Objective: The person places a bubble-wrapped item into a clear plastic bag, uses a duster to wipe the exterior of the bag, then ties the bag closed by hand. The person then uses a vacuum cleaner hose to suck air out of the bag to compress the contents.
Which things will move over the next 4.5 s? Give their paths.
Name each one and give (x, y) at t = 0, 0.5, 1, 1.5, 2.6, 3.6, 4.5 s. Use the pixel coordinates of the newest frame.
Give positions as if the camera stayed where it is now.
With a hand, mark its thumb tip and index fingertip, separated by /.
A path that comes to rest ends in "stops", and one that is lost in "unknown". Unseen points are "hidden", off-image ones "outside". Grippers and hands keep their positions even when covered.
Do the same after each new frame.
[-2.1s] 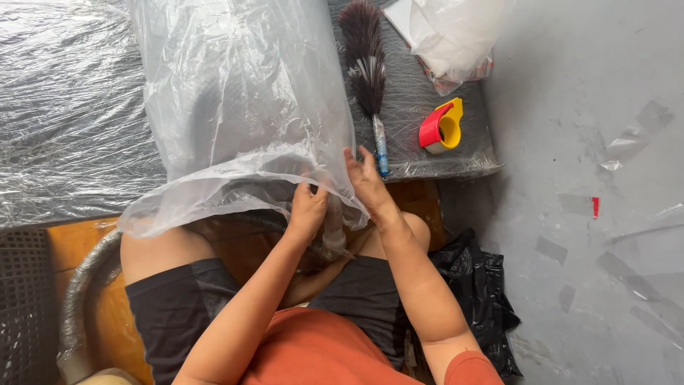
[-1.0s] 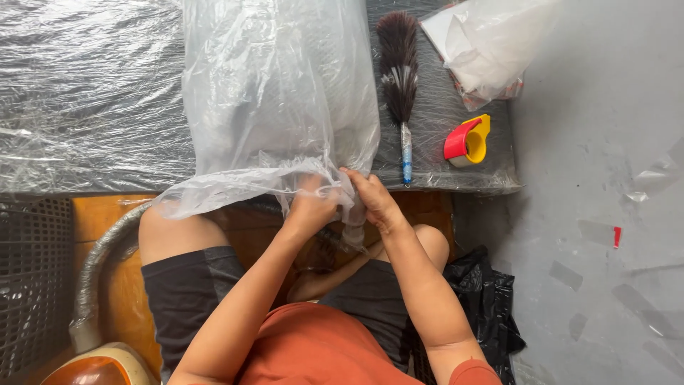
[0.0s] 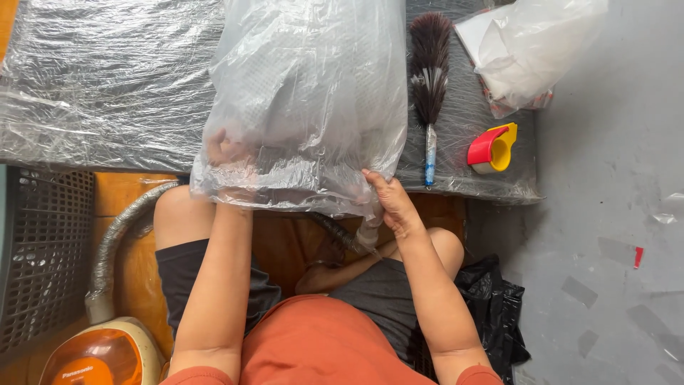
clear plastic bag with white padded item: (310, 96) (309, 109) (310, 110) (309, 111) (309, 107) (310, 102) (315, 86)
left hand: (228, 137)/(240, 141) (220, 175)/(227, 162) (326, 233)/(332, 214) (344, 221)/(343, 225) (322, 229)/(322, 202) (254, 176)/(247, 177) (276, 173)/(230, 172)
right hand: (362, 168)/(361, 175) (357, 168)/(359, 174) (350, 175)/(356, 174) (355, 169)/(355, 170) (343, 184)/(348, 180) stops

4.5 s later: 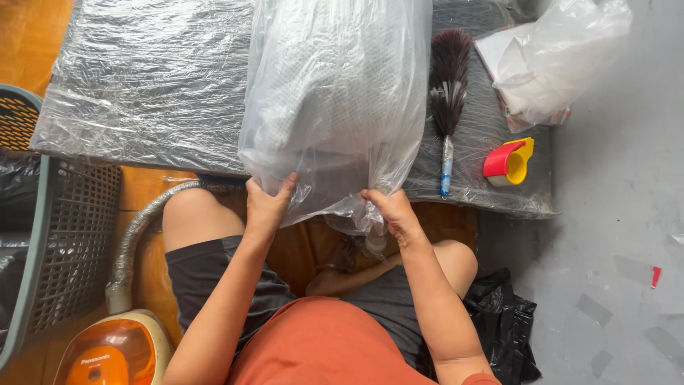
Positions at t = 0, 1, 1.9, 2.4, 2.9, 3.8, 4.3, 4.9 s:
clear plastic bag with white padded item: (340, 96) (343, 75) (345, 70) (346, 70) (341, 69) (342, 66) (346, 81) (341, 81)
plastic-wrapped vacuum hose: (190, 186) (180, 191) (180, 191) (174, 193) (172, 193) (183, 191) (195, 186) (187, 183)
left hand: (300, 177)/(254, 175) (345, 179)/(314, 178) (347, 197)/(336, 195) (343, 204)/(314, 189) (340, 205)/(320, 187) (341, 216)/(323, 201) (329, 112)/(267, 92) (326, 129)/(273, 105)
right hand: (359, 193)/(369, 186) (353, 188)/(361, 181) (343, 192)/(353, 171) (334, 183)/(343, 171) (322, 177)/(335, 162) (311, 183)/(315, 188) (321, 185)/(327, 188) (311, 200)/(329, 179)

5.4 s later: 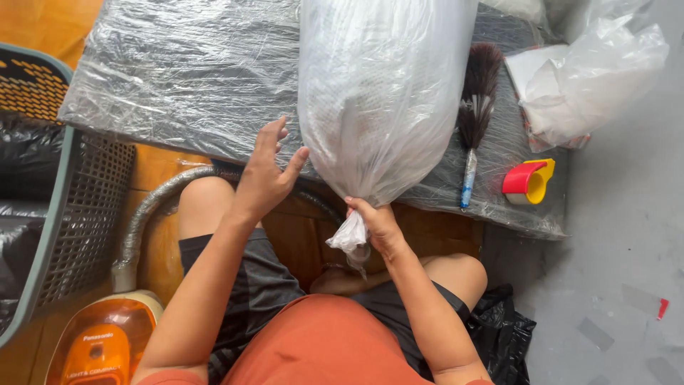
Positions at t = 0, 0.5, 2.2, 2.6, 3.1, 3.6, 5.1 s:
plastic-wrapped vacuum hose: (205, 171) (159, 190) (186, 181) (204, 177) (237, 169) (245, 160) (237, 161)
left hand: (307, 155)/(280, 119) (69, 323)/(63, 325) (103, 349)/(83, 362) (235, 199)/(220, 197) (419, 104)/(385, 62) (410, 96)/(374, 56) (397, 102)/(371, 63)
right hand: (345, 199)/(349, 208) (347, 200)/(356, 200) (335, 201)/(340, 209) (330, 210)/(339, 216) (330, 219)/(337, 217) (332, 219)/(339, 213) (335, 222)/(338, 213)

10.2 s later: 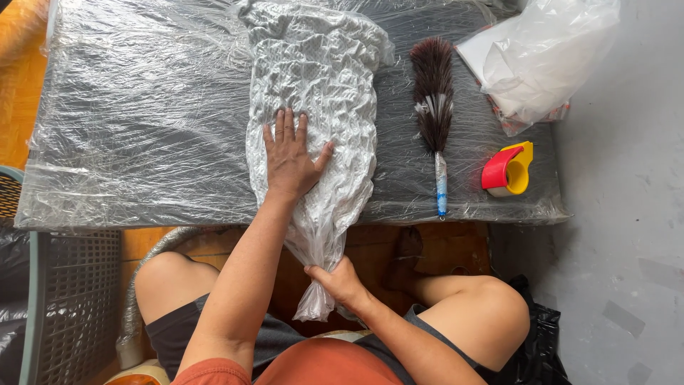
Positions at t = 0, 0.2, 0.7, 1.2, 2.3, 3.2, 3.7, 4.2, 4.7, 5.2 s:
clear plastic bag with white padded item: (315, 128) (315, 129) (315, 129) (319, 130) (327, 135) (318, 113) (314, 136) (312, 168) (317, 155) (320, 151)
plastic-wrapped vacuum hose: (192, 231) (192, 231) (193, 231) (192, 238) (188, 233) hidden hidden hidden hidden (171, 234)
right hand: (305, 271)/(313, 266) (305, 271)/(313, 268) (305, 270)/(312, 267) (318, 268)/(326, 266) (326, 270)/(329, 264) (325, 273)/(328, 268) (322, 275)/(325, 264) (323, 275)/(325, 262) (324, 278)/(330, 276) (324, 274)/(329, 271)

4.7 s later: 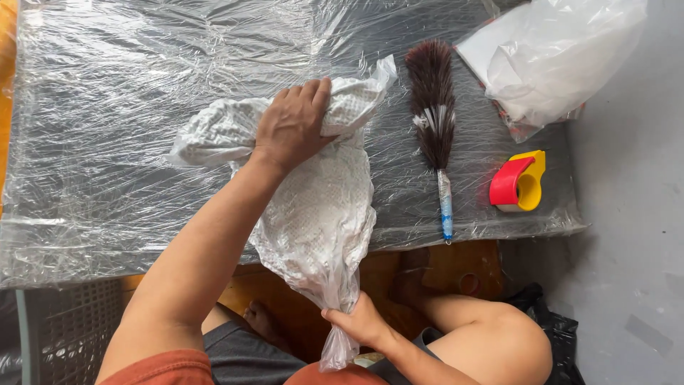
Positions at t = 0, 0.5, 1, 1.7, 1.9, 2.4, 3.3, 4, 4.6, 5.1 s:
clear plastic bag with white padded item: (310, 184) (313, 179) (323, 184) (321, 190) (325, 182) (304, 179) (307, 184) (306, 186) (313, 191) (314, 206)
plastic-wrapped vacuum hose: hidden (161, 283) (167, 280) (175, 277) (181, 277) (170, 280) (151, 284) hidden hidden (169, 281)
left hand: (340, 140)/(325, 79) (333, 107)/(324, 71) (397, 73)/(329, 103) (391, 130)/(345, 111) (392, 110)/(344, 104) (281, 80)/(246, 94) (288, 153)/(254, 116) (287, 59)/(268, 99) (330, 128)/(298, 120) (341, 168)/(298, 129)

